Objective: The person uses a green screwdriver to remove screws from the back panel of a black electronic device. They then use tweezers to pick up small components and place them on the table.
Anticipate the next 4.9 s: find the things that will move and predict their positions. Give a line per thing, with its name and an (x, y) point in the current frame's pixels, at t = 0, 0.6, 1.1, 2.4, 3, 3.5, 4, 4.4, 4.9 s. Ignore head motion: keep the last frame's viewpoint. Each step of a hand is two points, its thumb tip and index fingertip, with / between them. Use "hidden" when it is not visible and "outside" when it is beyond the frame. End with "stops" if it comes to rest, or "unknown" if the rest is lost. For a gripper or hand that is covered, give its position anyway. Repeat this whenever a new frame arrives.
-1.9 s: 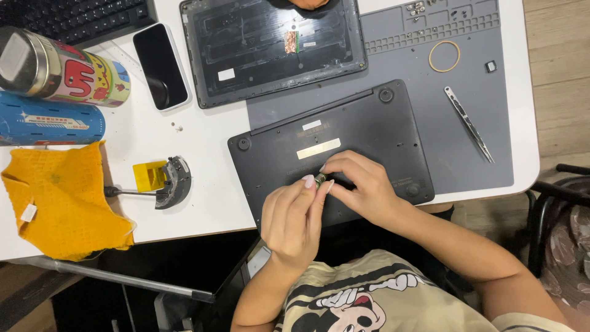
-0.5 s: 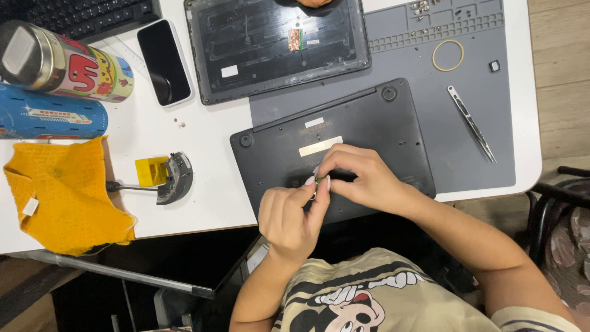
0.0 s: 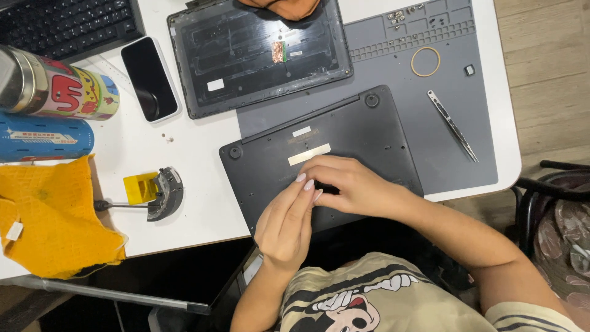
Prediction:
green precision screwdriver: hidden hidden (364, 172) (327, 196) (350, 170) (349, 186) hidden hidden hidden
left hand: (315, 189)/(313, 183) (324, 196)/(322, 187) (301, 201)/(295, 191) (298, 193)/(299, 185) (269, 191)/(279, 181) (300, 186)/(314, 186) (297, 197)/(293, 212) (303, 173)/(315, 195) (312, 171)/(322, 197)
right hand: (304, 198)/(302, 186) (309, 197)/(299, 181) (342, 190)/(339, 166) (330, 184)/(322, 180) (330, 179)/(338, 172) (349, 178)/(363, 192) (358, 172)/(370, 178) (369, 165)/(382, 161) (372, 160)/(381, 157)

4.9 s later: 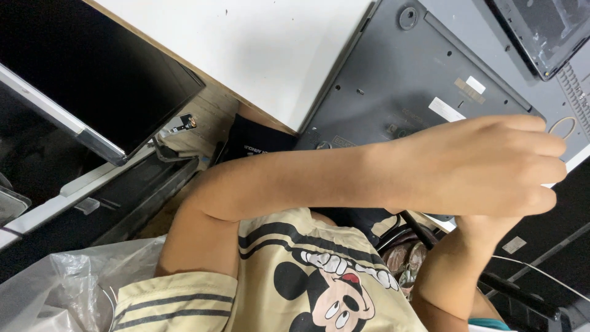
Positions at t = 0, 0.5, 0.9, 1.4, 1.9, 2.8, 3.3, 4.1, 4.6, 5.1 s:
left hand: (523, 168)/(499, 200) (497, 177)/(507, 204) (527, 155)/(517, 194) (461, 167)/(527, 212) (513, 180)/(506, 205) (548, 171)/(544, 192) (526, 184)/(546, 204) (539, 189)/(575, 202) (527, 217)/(544, 201) (532, 208)/(565, 218)
right hand: (447, 163)/(471, 173) (438, 174)/(452, 182) (431, 170)/(441, 178) (435, 166)/(441, 174) (428, 165)/(430, 172) (484, 164)/(473, 177) (467, 170)/(467, 163) (486, 173)/(477, 145) (481, 185)/(490, 161) (474, 171)/(461, 162)

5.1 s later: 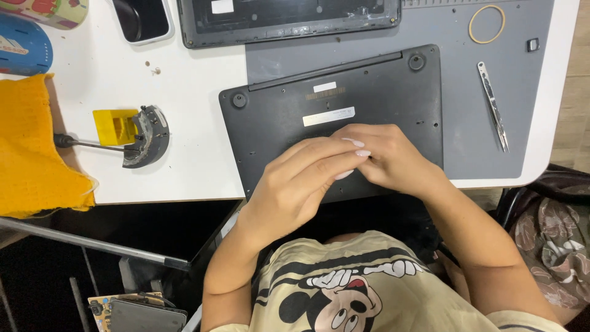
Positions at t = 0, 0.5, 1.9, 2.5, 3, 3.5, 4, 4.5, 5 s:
green precision screwdriver: (338, 159) (338, 158) (315, 166) (267, 175) (265, 188) (258, 184) stops
metal tweezers: (492, 106) (492, 106) (493, 105) (503, 108) (446, 136) (409, 145) (407, 147) (404, 132) (409, 157)
left hand: (343, 165)/(362, 159) (357, 162)/(336, 166) (335, 171)/(305, 174) (256, 178)/(242, 184) (267, 198)/(255, 194) (266, 193)/(251, 191) stops
right hand: (348, 147)/(334, 148) (349, 160)/(335, 138) (494, 132)/(503, 126) (500, 126)/(513, 125) (404, 146)/(416, 137) (353, 148)/(364, 143) (346, 147)/(353, 145) (344, 140)/(353, 137) (346, 150)/(352, 149)

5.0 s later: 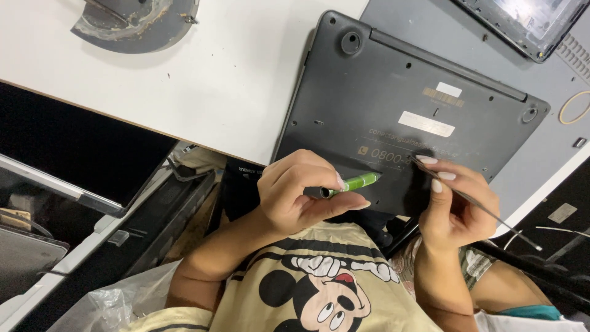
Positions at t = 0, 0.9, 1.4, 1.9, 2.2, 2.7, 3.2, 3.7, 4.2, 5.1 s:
green precision screwdriver: (353, 184) (356, 187) (372, 190) (419, 224) (452, 268) (478, 189) (461, 188) (462, 198) (469, 188) (470, 201)
metal tweezers: (479, 207) (492, 188) (543, 172) (519, 174) (523, 156) stops
left hand: (362, 199)/(338, 186) (362, 199)/(338, 184) (372, 203)/(342, 199) (434, 250)/(399, 253) (472, 317)/(492, 321) (401, 203)/(408, 179) (395, 194)/(400, 173) (396, 192)/(402, 170) (395, 190)/(398, 171) (402, 180)/(404, 172)
right hand: (440, 179)/(443, 179) (453, 178)/(463, 179) (526, 192)/(531, 180) (490, 193)/(528, 186) (431, 226)/(435, 224) (440, 173)/(455, 168) (423, 168)/(446, 166) (417, 179)/(427, 178) (439, 175)/(461, 172) (456, 190)/(482, 171)

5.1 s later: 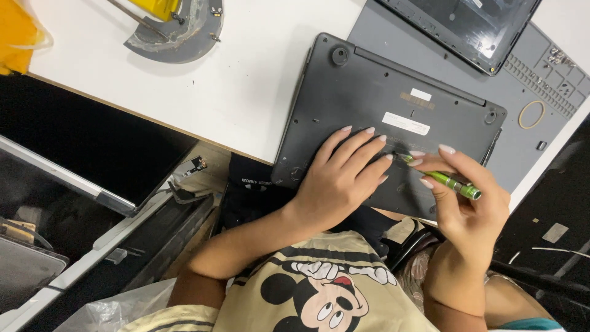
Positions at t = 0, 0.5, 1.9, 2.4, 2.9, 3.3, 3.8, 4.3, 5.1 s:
green precision screwdriver: (441, 177) (438, 175) (443, 180) (442, 181) (440, 164) (436, 172) (432, 180) (436, 174) (436, 172)
left hand: (386, 167)/(387, 159) (407, 158)/(413, 158) (428, 176)/(436, 171) (422, 170)/(421, 155) (385, 167)/(379, 167) (386, 164)/(381, 161) (386, 161)/(378, 162) (383, 171)/(385, 159) (386, 166)/(386, 157)
right hand: (430, 171)/(446, 150) (424, 177)/(453, 169) (463, 179)/(453, 178) (427, 179)/(454, 170) (423, 159)/(450, 157) (408, 160)/(442, 164) (411, 171)/(418, 177) (406, 162)/(428, 162) (409, 161)/(416, 163)

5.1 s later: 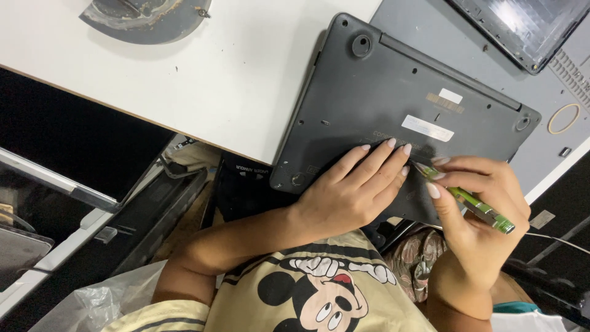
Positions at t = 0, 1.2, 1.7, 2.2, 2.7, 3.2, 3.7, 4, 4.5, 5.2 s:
green precision screwdriver: (463, 196) (459, 201) (472, 201) (484, 213) (487, 184) (485, 185) stops
left hand: (402, 182)/(403, 169) (401, 187)/(407, 173) (405, 196)/(408, 193) outside outside outside outside (231, 10)/outside (215, 10)/outside (180, 0)/outside
right hand: (431, 180)/(438, 182) (423, 181)/(459, 189) (434, 188)/(472, 189) (454, 203)/(469, 191) (471, 179)/(483, 162) (461, 180)/(476, 166) (456, 176)/(471, 163) stops

